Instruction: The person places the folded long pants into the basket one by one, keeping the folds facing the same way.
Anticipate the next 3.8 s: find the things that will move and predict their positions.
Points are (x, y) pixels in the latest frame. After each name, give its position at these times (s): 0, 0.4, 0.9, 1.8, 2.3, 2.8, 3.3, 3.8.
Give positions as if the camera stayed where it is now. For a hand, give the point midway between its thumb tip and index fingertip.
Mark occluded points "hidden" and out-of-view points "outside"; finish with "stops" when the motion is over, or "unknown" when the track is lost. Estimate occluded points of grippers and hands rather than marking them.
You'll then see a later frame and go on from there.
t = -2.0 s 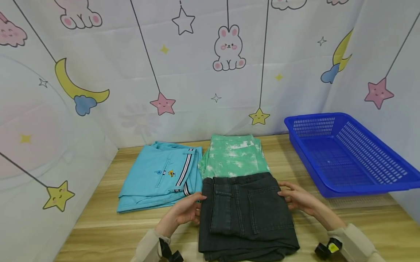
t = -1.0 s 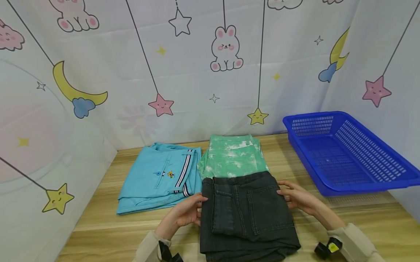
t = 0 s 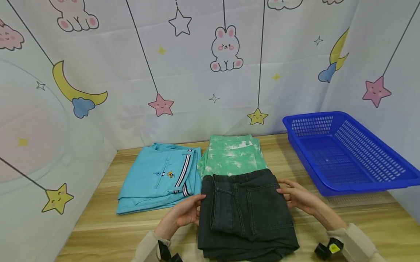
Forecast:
folded black jeans: (245, 213) (244, 212) (243, 210) (241, 203) (238, 202) stops
left hand: (206, 195) (203, 194) (204, 193) (203, 182) (201, 177) (201, 175) (203, 173) (209, 168)

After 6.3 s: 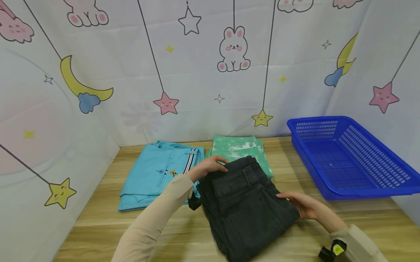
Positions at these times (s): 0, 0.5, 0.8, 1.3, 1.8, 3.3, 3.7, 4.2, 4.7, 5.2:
left hand: (225, 165) (217, 163) (208, 164) (200, 183) (199, 196) (203, 205) (203, 200) (205, 197) (205, 197) (204, 194)

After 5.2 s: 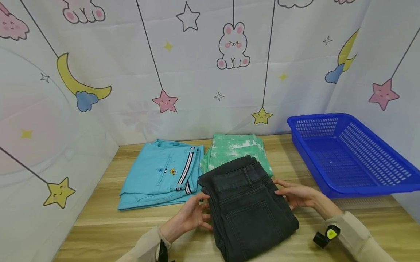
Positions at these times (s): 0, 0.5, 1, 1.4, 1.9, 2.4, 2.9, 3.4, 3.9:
folded black jeans: (247, 205) (246, 205) (246, 205) (248, 202) (249, 200) (251, 197) (252, 194) (255, 190) (256, 184)
left hand: (204, 193) (202, 191) (202, 191) (203, 187) (207, 186) (206, 183) (210, 179) (212, 177) (215, 174)
right hand: (267, 186) (268, 187) (270, 189) (272, 187) (273, 185) (278, 184) (280, 184) (282, 183) (285, 180)

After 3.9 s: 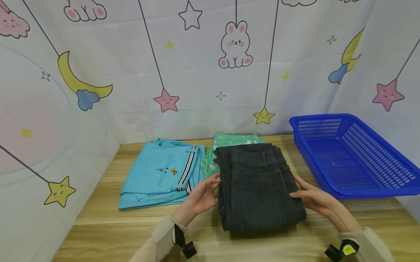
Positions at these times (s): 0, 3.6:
folded black jeans: (258, 185) (340, 160)
left hand: (216, 175) (295, 160)
right hand: (286, 181) (364, 158)

